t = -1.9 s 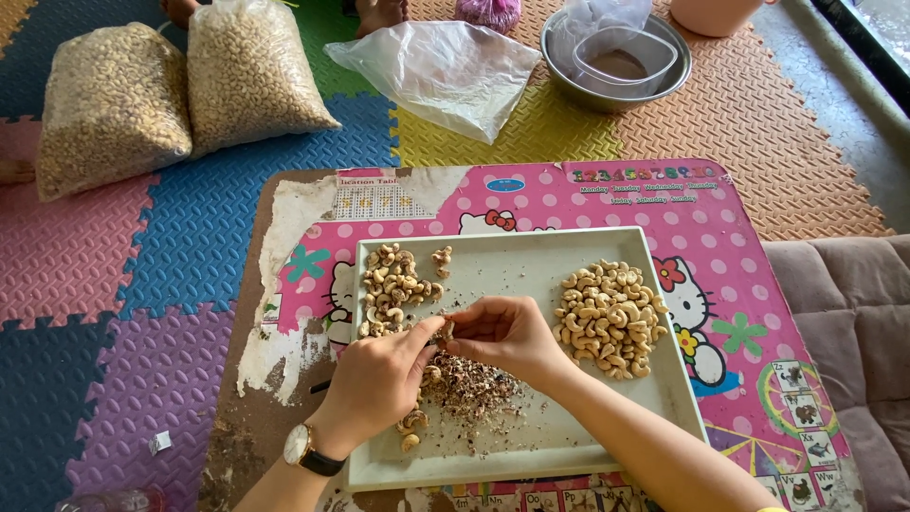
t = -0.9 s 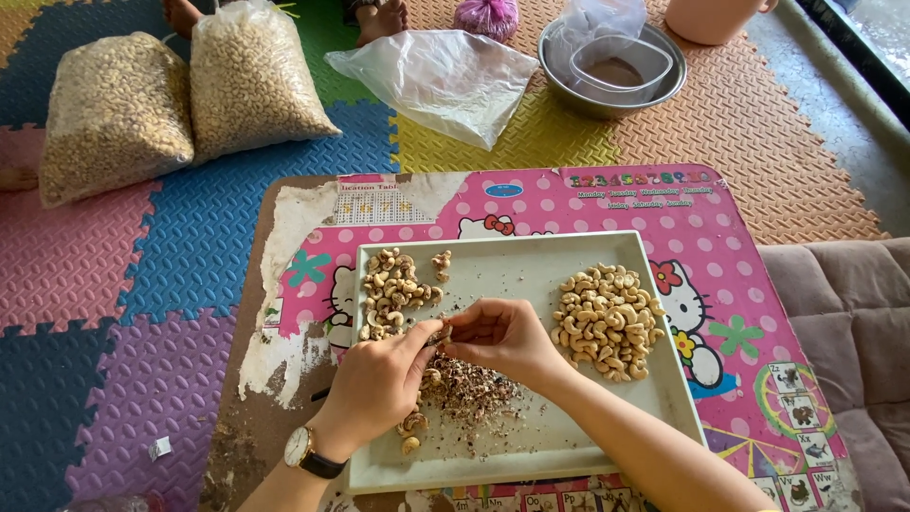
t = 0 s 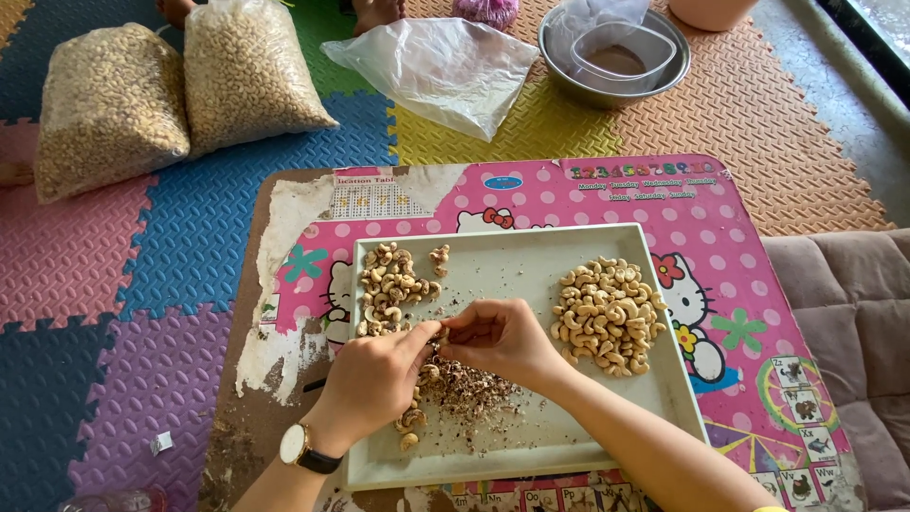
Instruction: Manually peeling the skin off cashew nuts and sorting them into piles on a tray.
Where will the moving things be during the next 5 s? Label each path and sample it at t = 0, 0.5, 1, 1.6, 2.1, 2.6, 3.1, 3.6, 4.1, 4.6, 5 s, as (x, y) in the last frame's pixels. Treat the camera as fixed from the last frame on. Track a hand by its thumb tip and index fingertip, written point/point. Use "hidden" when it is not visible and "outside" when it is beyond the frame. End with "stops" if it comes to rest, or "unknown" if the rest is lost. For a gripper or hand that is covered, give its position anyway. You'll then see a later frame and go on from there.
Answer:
left hand: (419, 348)/(433, 317) (424, 344)/(433, 316) (421, 348)/(435, 311) (427, 345)/(434, 314) (408, 348)/(431, 310) (418, 345)/(438, 296) (409, 350)/(442, 306) stops

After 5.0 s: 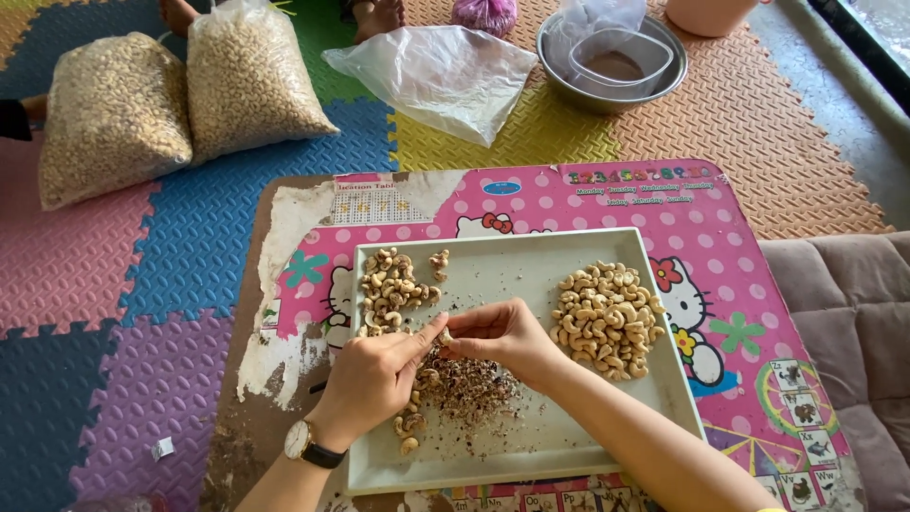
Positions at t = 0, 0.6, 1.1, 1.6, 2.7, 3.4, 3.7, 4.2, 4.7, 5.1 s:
cashew nut: (444, 337) (443, 338) (444, 338) (443, 340) (447, 340) (448, 332) (444, 335) (456, 331) (462, 326) (465, 326)
small black-handled peeling knife: (318, 387) (315, 389) (319, 392) (317, 389) (323, 395) (321, 395) (361, 381) (423, 359) (428, 360) (429, 362)
left hand: (409, 353)/(446, 312) (418, 352)/(444, 313) (411, 352)/(445, 313) (412, 355)/(442, 312) (409, 355)/(442, 316) (412, 363)/(441, 315) (431, 356)/(436, 327) (434, 358)/(427, 352) (439, 360)/(434, 352) (439, 363)/(434, 355)
right hand: (456, 349)/(444, 324) (456, 351)/(442, 322) (455, 352)/(443, 326) (454, 355)/(443, 326) (452, 350)/(442, 336) (459, 341)/(450, 333) (455, 346)/(451, 337) (457, 340)/(451, 329) (464, 327)/(449, 316) (465, 325)/(451, 316)

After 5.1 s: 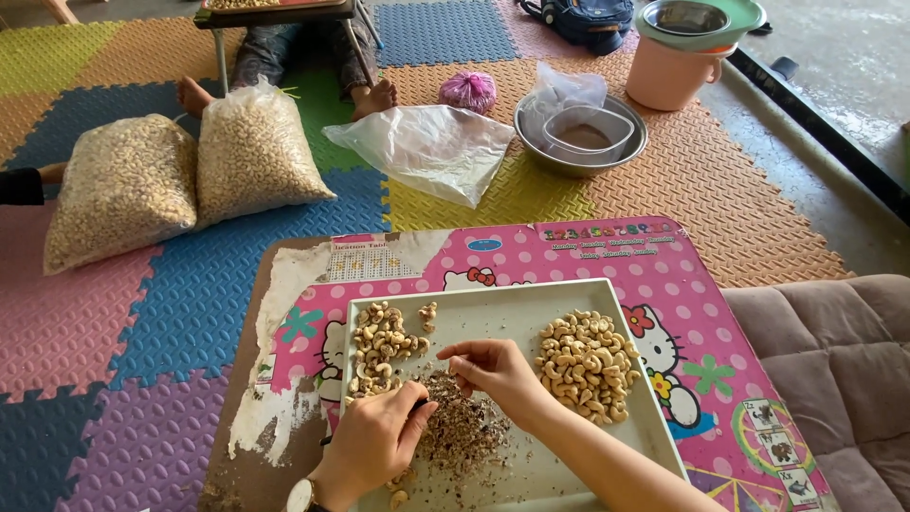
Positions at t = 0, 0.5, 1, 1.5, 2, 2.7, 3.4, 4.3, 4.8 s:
cashew nut: (454, 368) (455, 360) (457, 352) (447, 366) (445, 379) (446, 381) (445, 383) stops
small black-handled peeling knife: (418, 405) (426, 410) (424, 401) (379, 413) (327, 426) stops
left hand: (427, 406)/(423, 398) (436, 412)/(431, 408) (432, 409)/(431, 399) (417, 388)/(421, 347) (429, 398)/(440, 354) (428, 398)/(439, 361) stops
right hand: (453, 368)/(439, 359) (456, 354)/(443, 355) (459, 358)/(450, 340) (456, 359)/(437, 355) (451, 369)/(442, 375) stops

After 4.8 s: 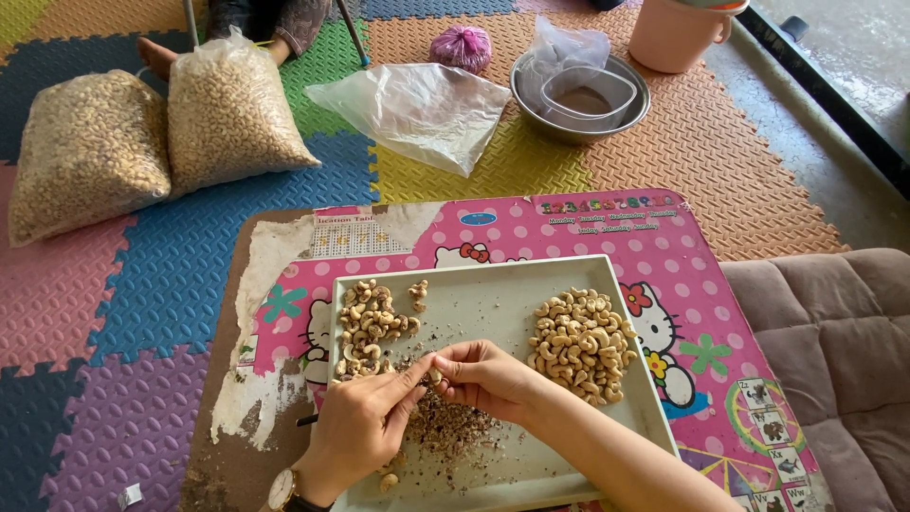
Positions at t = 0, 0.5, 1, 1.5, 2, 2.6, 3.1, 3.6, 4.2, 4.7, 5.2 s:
cashew nut: (434, 375) (433, 369) (432, 358) (432, 360) (436, 353) (430, 357) (440, 349) (433, 353) stops
small black-handled peeling knife: (307, 420) (304, 424) hidden hidden hidden hidden (411, 408) (310, 431) (302, 424) stops
left hand: (416, 391)/(431, 352) (412, 381)/(424, 344) (412, 384)/(427, 347) (408, 389)/(432, 348) (414, 388)/(429, 344) (411, 386)/(428, 342) (415, 373)/(421, 322) (417, 385)/(427, 338) stops
right hand: (441, 363)/(432, 365) (444, 357)/(440, 360) (445, 353)/(431, 346) (443, 348)/(438, 354) (445, 345)/(441, 350) (439, 361)/(433, 353) (448, 343)/(433, 335) (443, 353)/(433, 346) (445, 355)/(441, 349) stops

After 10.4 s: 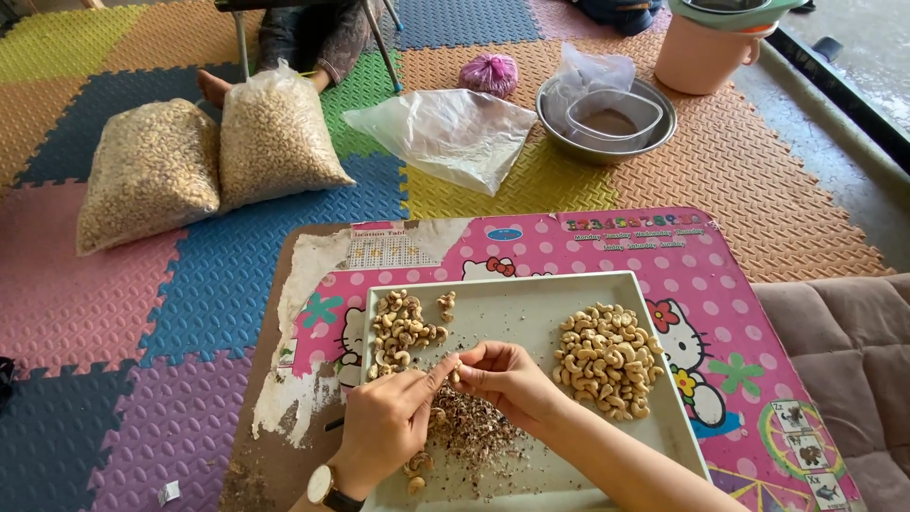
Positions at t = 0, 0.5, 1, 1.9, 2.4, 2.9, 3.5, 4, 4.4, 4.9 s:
left hand: (426, 388)/(452, 352) (430, 386)/(439, 357) (429, 375)/(439, 358) (421, 376)/(421, 369) (436, 388)/(447, 343) (431, 389)/(449, 346) stops
right hand: (467, 371)/(466, 365) (458, 393)/(452, 375) (460, 376)/(448, 366) (465, 370)/(448, 350) (464, 378)/(449, 362) (465, 381)/(450, 365) (462, 383)/(449, 364) (460, 383)/(449, 367) stops

